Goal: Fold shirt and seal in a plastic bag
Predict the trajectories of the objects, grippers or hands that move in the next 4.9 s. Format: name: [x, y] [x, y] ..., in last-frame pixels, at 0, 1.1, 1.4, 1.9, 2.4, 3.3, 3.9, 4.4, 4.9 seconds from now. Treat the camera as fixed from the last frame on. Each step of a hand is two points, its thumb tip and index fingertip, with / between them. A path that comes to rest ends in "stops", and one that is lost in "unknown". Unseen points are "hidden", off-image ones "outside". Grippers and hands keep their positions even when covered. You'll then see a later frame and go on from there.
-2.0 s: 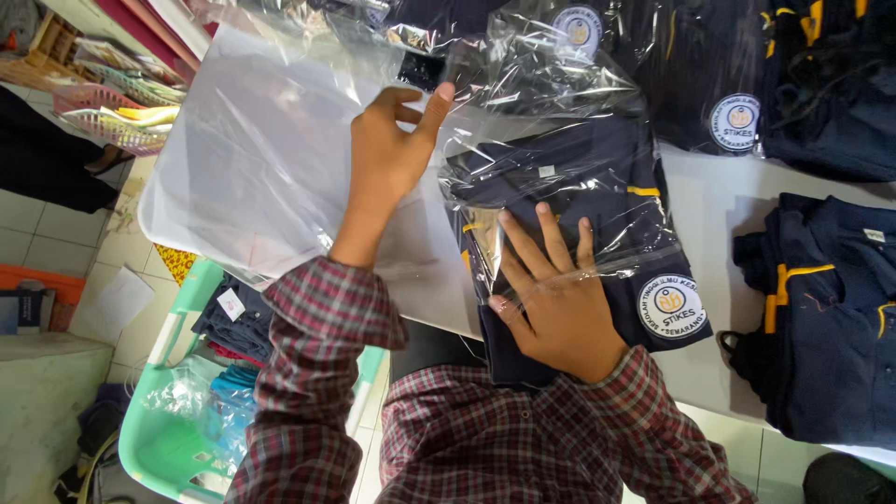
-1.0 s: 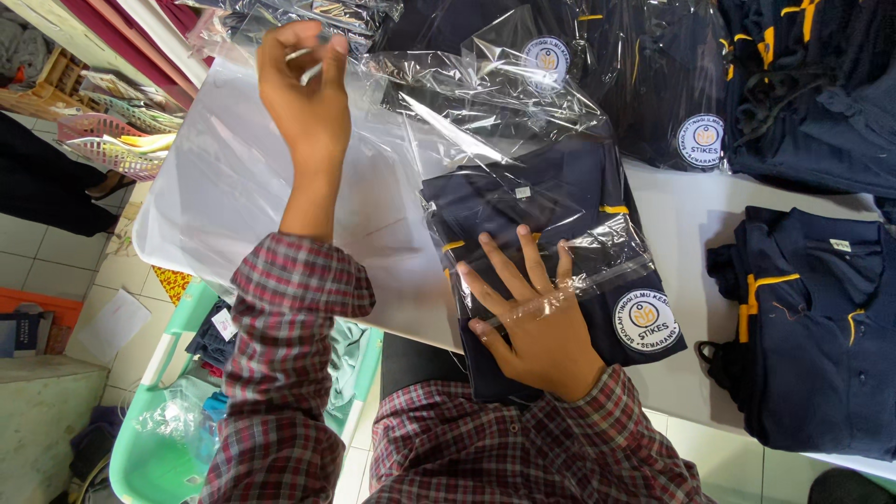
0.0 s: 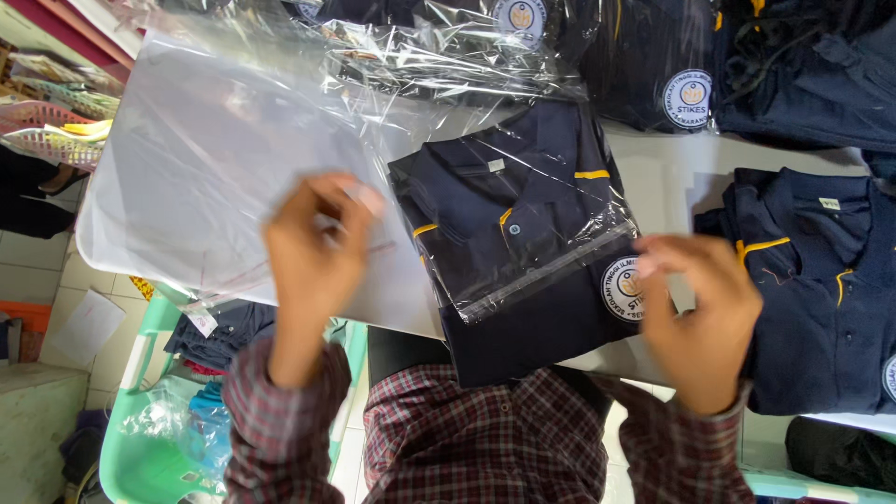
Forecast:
folded navy polo uniform with yellow trim: [515, 241] [529, 258] [524, 262] [532, 259] [539, 273] [549, 273] [544, 275] [544, 276] [557, 289]
clear plastic bag: [490, 175] [495, 168] [498, 176] [507, 180] [529, 194] [536, 207] [541, 202] [543, 223] [556, 216]
left hand: [360, 192]/[356, 184] [391, 278]/[406, 269] [424, 295]/[427, 283] [501, 311]/[475, 283] [409, 290]/[429, 284] [547, 350]/[537, 271] [530, 301]/[521, 227] [425, 279]/[454, 280] [437, 258]/[479, 248]
right hand: [626, 270]/[627, 258] [596, 303]/[626, 244] [611, 273]/[648, 226] [629, 216]/[622, 231] [661, 255]/[687, 243] [649, 263]/[647, 262] [640, 236]/[639, 201] [650, 297]/[647, 272] [658, 278]/[654, 268]

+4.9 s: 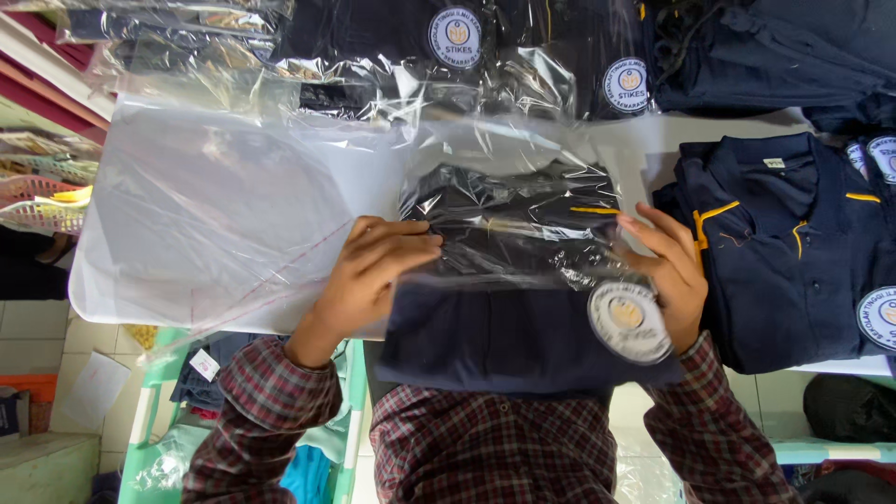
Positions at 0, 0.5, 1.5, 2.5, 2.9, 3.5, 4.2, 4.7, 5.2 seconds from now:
folded navy polo uniform with yellow trim: [518, 277] [515, 187] [519, 154] [546, 136] [543, 120] [558, 146] [504, 278] stops
clear plastic bag: [511, 210] [504, 251] [515, 208] [554, 118] [551, 108] [571, 126] [505, 267] stops
left hand: [402, 263]/[442, 249] [375, 198]/[393, 192] [307, 160]/[318, 143] [315, 83]/[316, 74] [439, 176]/[423, 64] [455, 189]/[417, 142] [410, 157]/[414, 162] [378, 155]/[388, 160] [430, 130]/[437, 121]
right hand: [613, 255]/[609, 246] [635, 180]/[633, 195] [801, 83]/[739, 120] outside/[779, 52] outside/[793, 3] [653, 149]/outside [596, 118]/[582, 123] [593, 110]/[585, 118] [590, 117]/[589, 118]

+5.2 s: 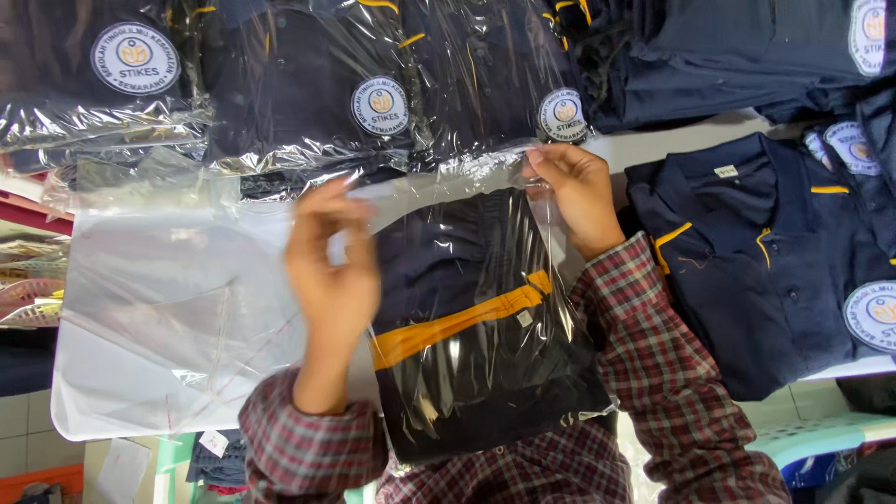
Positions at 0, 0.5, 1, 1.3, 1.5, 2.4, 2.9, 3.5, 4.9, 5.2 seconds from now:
folded navy polo uniform with yellow trim: [479, 319] [482, 330] [495, 327] [495, 330] [493, 323] [489, 326] [482, 318] [482, 324] [481, 320] [481, 315]
clear plastic bag: [479, 308] [482, 316] [496, 313] [496, 316] [493, 314] [489, 315] [482, 304] stops
thin adhesive backing strip: hidden hidden hidden hidden hidden [506, 155] [387, 160] [410, 174] [387, 178] [309, 189]
left hand: [356, 213]/[359, 206] [513, 181]/[513, 176] [524, 157]/[526, 146] [522, 155]/[527, 148] [526, 161]/[528, 153] [472, 133]/[480, 130] [312, 80]/[322, 77] [379, 195]/[387, 171] [359, 166]/[365, 162] [261, 172]/[265, 164]

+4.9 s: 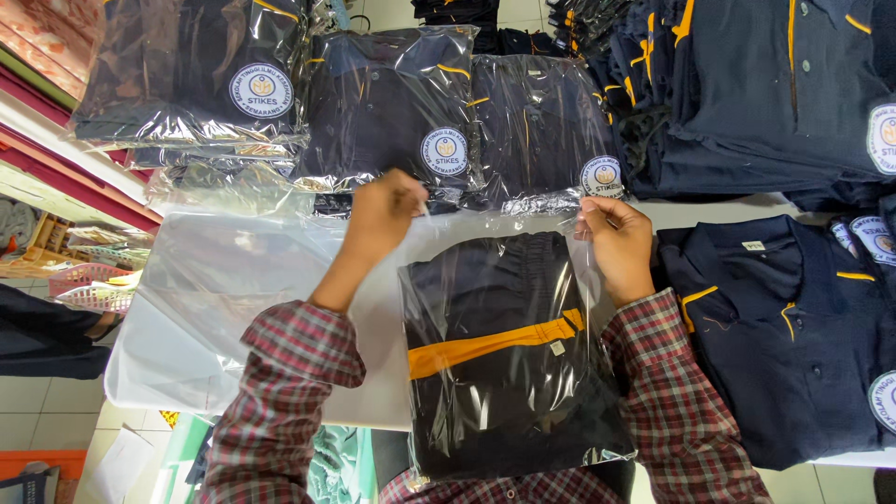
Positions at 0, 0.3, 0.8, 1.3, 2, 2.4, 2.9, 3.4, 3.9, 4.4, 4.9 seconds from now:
folded navy polo uniform with yellow trim: [507, 353] [507, 349] [513, 346] [507, 347] [508, 348] [508, 346] [506, 349] [503, 347] [504, 339] [507, 328] [504, 327]
thin adhesive backing strip: [441, 210] [372, 210] [365, 239] [265, 225] [261, 280] stops
left hand: [419, 196]/[425, 193] [337, 190]/[340, 184] [378, 228]/[384, 223] [302, 251]/[296, 227] [376, 262]/[371, 262] [417, 242]/[396, 243] [399, 249]/[397, 247] [385, 233]/[387, 238] [387, 235]/[394, 240] [391, 233]/[396, 234] [385, 241]/[388, 244]
right hand: [587, 203]/[583, 198] [589, 204]/[586, 200] [593, 204]/[590, 199] [597, 200]/[590, 199] [554, 230]/[580, 204] [563, 218]/[579, 203] [574, 210]/[581, 209] [570, 197]/[585, 207] [577, 204]/[580, 204] [578, 198]/[574, 197] [570, 199]/[568, 192]

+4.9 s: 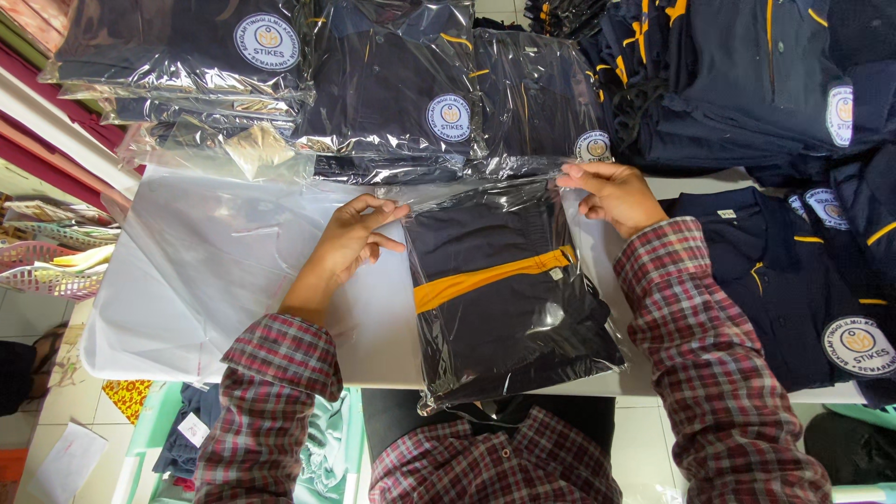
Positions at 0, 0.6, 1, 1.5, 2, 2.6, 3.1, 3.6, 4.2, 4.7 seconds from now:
left hand: [393, 206]/[394, 209] [384, 205]/[387, 200] [386, 212]/[390, 209] [385, 218]/[389, 215] [378, 220]/[378, 211] [397, 226]/[408, 199] [400, 213]/[400, 220] [395, 216]/[404, 219] [400, 251]/[411, 244] [511, 274]/[469, 217]
right hand: [569, 169]/[566, 164] [570, 168]/[567, 161] [576, 177]/[571, 172] [579, 193]/[574, 188] [574, 193]/[569, 188] [574, 195]/[573, 177] [568, 192]/[569, 182] [577, 190]/[576, 191] [575, 229]/[571, 230] [522, 256]/[520, 204]

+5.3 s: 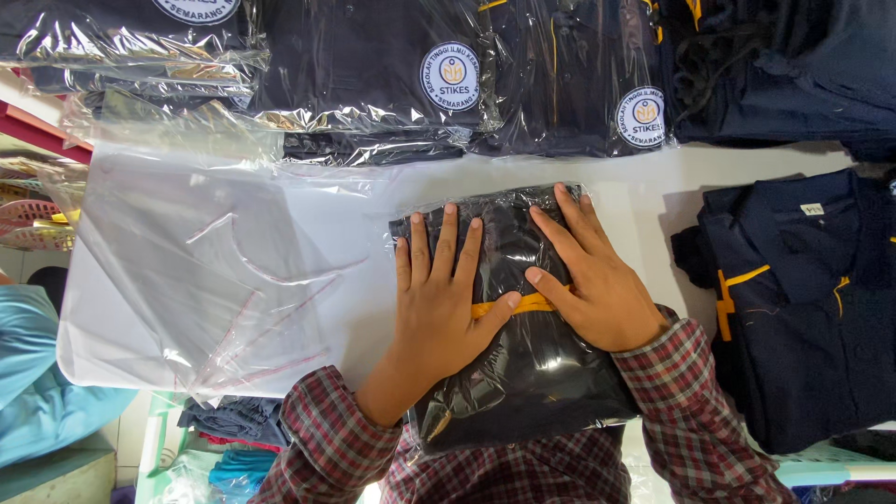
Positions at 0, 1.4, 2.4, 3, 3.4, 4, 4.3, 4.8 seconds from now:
folded navy polo uniform with yellow trim: [510, 316] [568, 235] [524, 276] [524, 283] [527, 296] [561, 26] [565, 23] [574, 13]
clear plastic bag: [510, 316] [568, 235] [524, 276] [524, 283] [527, 296] [561, 26] [565, 23] [574, 13]
left hand: [522, 298]/[476, 221] [435, 272]/[406, 244] [532, 292]/[504, 217] [517, 295]/[478, 224] [494, 345]/[432, 272] [527, 77]/outside [538, 71]/outside [563, 17]/outside
right hand: [530, 271]/[530, 211] [637, 256]/[655, 239] [541, 288]/[548, 228] [559, 295]/[588, 234] [571, 359]/[637, 277] [577, 99]/[681, 15] [586, 82]/[665, 8] [569, 57]/outside

